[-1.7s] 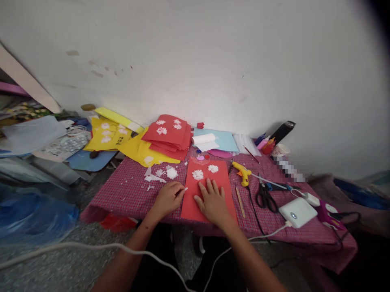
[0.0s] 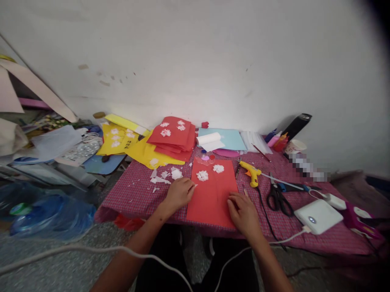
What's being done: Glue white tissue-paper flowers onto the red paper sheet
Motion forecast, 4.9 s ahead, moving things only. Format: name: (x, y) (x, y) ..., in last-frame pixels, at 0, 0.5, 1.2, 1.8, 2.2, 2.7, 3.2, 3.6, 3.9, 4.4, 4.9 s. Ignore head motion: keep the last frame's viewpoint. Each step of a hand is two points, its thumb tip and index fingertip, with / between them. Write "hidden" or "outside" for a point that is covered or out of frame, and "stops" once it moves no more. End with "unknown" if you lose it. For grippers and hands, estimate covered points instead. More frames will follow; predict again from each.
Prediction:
thin wooden stick tool: (246, 194) (246, 194) (246, 194) (246, 194) (246, 194) (246, 194) (246, 194) (246, 194) (246, 194) (246, 194) (253, 201)
small curled white tissue petal: (191, 165) (191, 164) (198, 179) (197, 183) stops
white tissue-paper piece: (176, 173) (176, 173) (176, 173) (176, 173) (176, 173) (176, 175) (177, 175) (177, 172) (190, 184) (192, 190) (191, 189)
left hand: (195, 187)/(194, 189) (190, 163)/(193, 164) (196, 178)/(196, 182) (175, 172)/(177, 172) (176, 175)/(176, 177) (175, 180)/(173, 181) (174, 177)/(174, 180) (176, 173)/(172, 174) (189, 184)/(187, 183) (190, 188)/(190, 189) (190, 188)/(189, 189)
right hand: (230, 201)/(227, 200) (230, 201)/(227, 200) (230, 201)/(227, 200) (230, 201)/(228, 200) (230, 201)/(227, 201) (230, 202)/(227, 201) (230, 202)/(227, 201) (230, 202)/(227, 201) (229, 202)/(226, 201) (248, 179)/(245, 179) (250, 199)/(249, 201)

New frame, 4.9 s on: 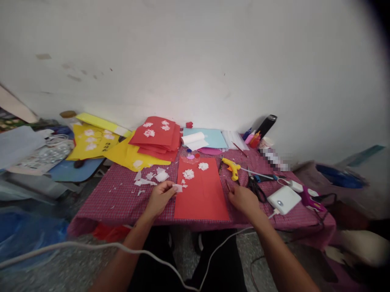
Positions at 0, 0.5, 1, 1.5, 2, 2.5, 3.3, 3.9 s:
thin wooden stick tool: (231, 191) (208, 204) (200, 186) (197, 188) (204, 181) stops
white tissue-paper piece: (178, 188) (184, 186) (185, 186) (186, 186) (186, 187) (189, 192) (193, 197) (193, 197)
left hand: (177, 188)/(176, 189) (183, 184)/(184, 183) (184, 184)/(186, 183) (184, 185)/(187, 183) (186, 188)/(188, 184) (189, 192)/(193, 189) (192, 198)/(197, 200) (191, 197)/(196, 200)
right hand: (232, 192)/(231, 195) (216, 196)/(209, 192) (206, 195)/(201, 188) (198, 198)/(193, 192) (205, 188)/(199, 198) (205, 188)/(200, 194) (200, 192)/(198, 198) (198, 193)/(197, 198)

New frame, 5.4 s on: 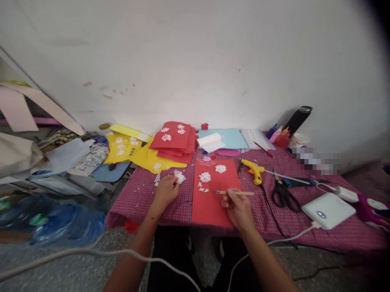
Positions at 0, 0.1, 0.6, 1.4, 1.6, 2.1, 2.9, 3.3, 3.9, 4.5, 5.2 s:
thin wooden stick tool: (235, 193) (235, 193) (235, 193) (234, 193) (234, 193) (234, 193) (225, 197) stops
white tissue-paper piece: (180, 176) (180, 176) (180, 176) (179, 177) (179, 177) (179, 176) (202, 191) (204, 193) (206, 197) (208, 200) (206, 203)
left hand: (177, 183)/(179, 182) (177, 183)/(179, 184) (176, 184)/(178, 184) (173, 182)/(178, 182) (174, 182)/(178, 184) (174, 179)/(176, 180) (202, 191)/(202, 190) (202, 197)/(204, 190) (206, 199)/(210, 196) (207, 202)/(212, 202) (209, 205)/(214, 200)
right hand: (229, 191)/(228, 195) (229, 191)/(228, 195) (228, 191)/(227, 195) (227, 191)/(227, 195) (227, 191)/(227, 194) (227, 191)/(227, 194) (218, 196)/(214, 193) (219, 194)/(215, 196) (219, 196)/(216, 196) stops

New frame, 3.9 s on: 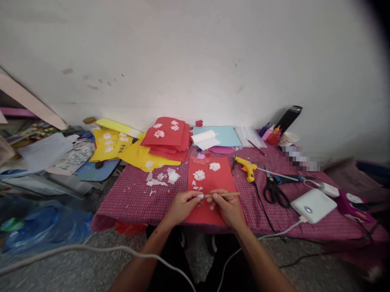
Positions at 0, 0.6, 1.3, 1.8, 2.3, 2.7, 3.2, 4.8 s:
white tissue-paper piece: (200, 196) (202, 199) (201, 202) (201, 207) (201, 200) (203, 199) stops
white tissue-paper piece: hidden hidden hidden hidden hidden (173, 175) (173, 175) (197, 189)
left hand: (201, 198)/(204, 195) (201, 201)/(206, 201) (203, 204)/(208, 199) (202, 205)/(211, 198) (203, 205)/(206, 196) (201, 202)/(205, 200) (195, 196)/(200, 187) (200, 193)/(199, 192)
right hand: (214, 194)/(211, 194) (212, 195)/(210, 201) (212, 196)/(210, 197) (212, 197)/(211, 200) (213, 194)/(212, 196) (217, 191)/(215, 194) (222, 189)/(221, 191) unknown

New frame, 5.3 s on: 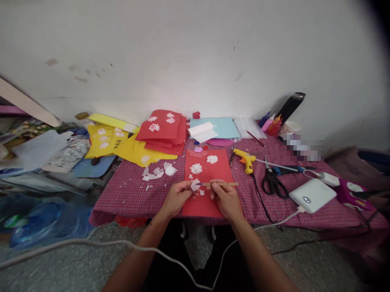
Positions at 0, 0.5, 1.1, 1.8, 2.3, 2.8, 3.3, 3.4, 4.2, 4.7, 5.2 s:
white tissue-paper piece: (196, 186) (197, 187) (201, 192) (201, 193) (200, 193) (196, 193) (192, 193) (192, 193) (192, 193) hidden hidden
white tissue-paper piece: hidden hidden hidden hidden hidden hidden (169, 168) (169, 168) (166, 168) (193, 184) (195, 187)
left hand: (196, 189)/(199, 187) (196, 187)/(198, 187) (199, 193)/(200, 193) (199, 194)/(201, 195) (199, 194)/(201, 195) (192, 188)/(197, 184) (170, 177)/(172, 172) (169, 177)/(171, 172) (165, 169)/(166, 171) (194, 186)/(194, 183) (194, 189)/(197, 184)

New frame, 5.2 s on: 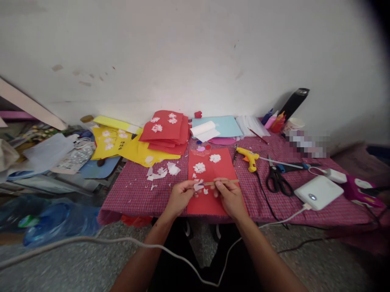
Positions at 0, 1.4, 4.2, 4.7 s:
thin wooden stick tool: (219, 182) (218, 187) (226, 182) (227, 182)
left hand: (198, 188)/(200, 183) (200, 191)/(203, 190) unknown
right hand: (217, 183)/(214, 183) (213, 189)/(211, 191) (223, 182)/(223, 181) (223, 182)/(223, 180)

